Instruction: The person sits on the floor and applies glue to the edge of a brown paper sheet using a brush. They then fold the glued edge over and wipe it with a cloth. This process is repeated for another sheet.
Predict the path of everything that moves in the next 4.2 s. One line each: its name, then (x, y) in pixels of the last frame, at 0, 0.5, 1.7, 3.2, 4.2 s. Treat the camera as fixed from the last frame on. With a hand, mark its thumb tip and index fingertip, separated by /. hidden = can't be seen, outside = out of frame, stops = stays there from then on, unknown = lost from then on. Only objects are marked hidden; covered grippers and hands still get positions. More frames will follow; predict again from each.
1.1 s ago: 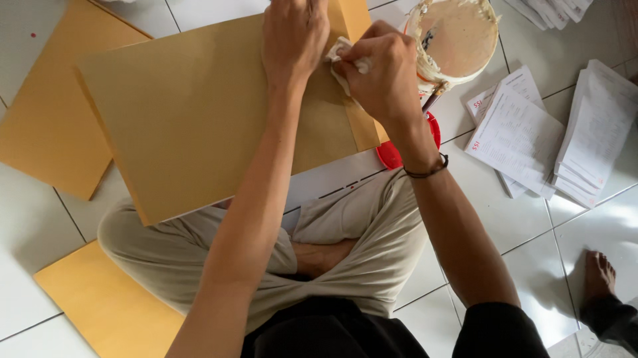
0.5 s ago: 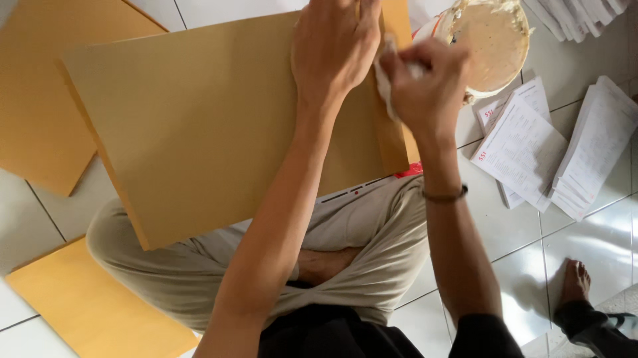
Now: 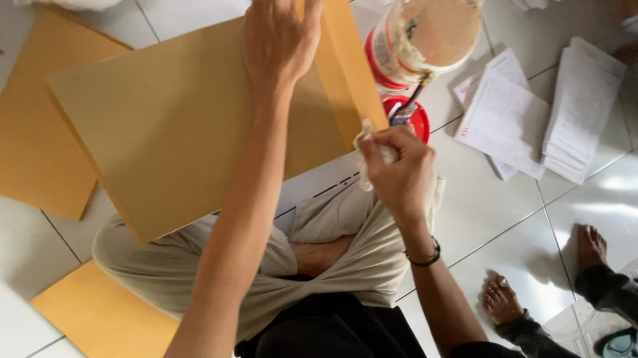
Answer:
brown paper envelope: (211, 117) (211, 117) (211, 117) (211, 117) (117, 317)
small white wiping cloth: (367, 155) (339, 169) (329, 177) (344, 168) (323, 172)
right hand: (363, 141)/(369, 142) (343, 168)/(356, 157) (333, 176)/(340, 164) (344, 176)/(353, 159) (206, 308)/(201, 295)

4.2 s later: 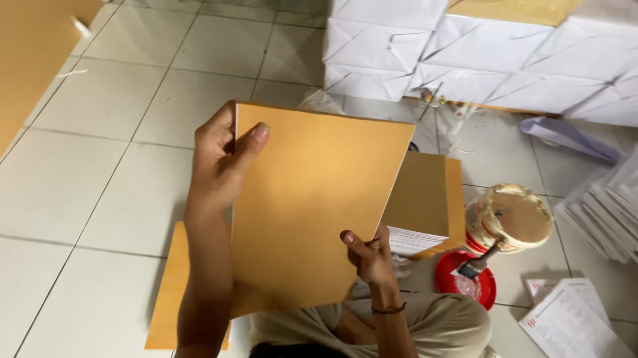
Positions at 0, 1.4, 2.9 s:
brown paper envelope: (311, 204) (197, 268) (271, 230)
left hand: (258, 135)/(254, 126) (168, 286)/(159, 273) (340, 167)/(340, 165)
right hand: (343, 229)/(347, 220) (225, 289)/(240, 273) (363, 287)/(363, 275)

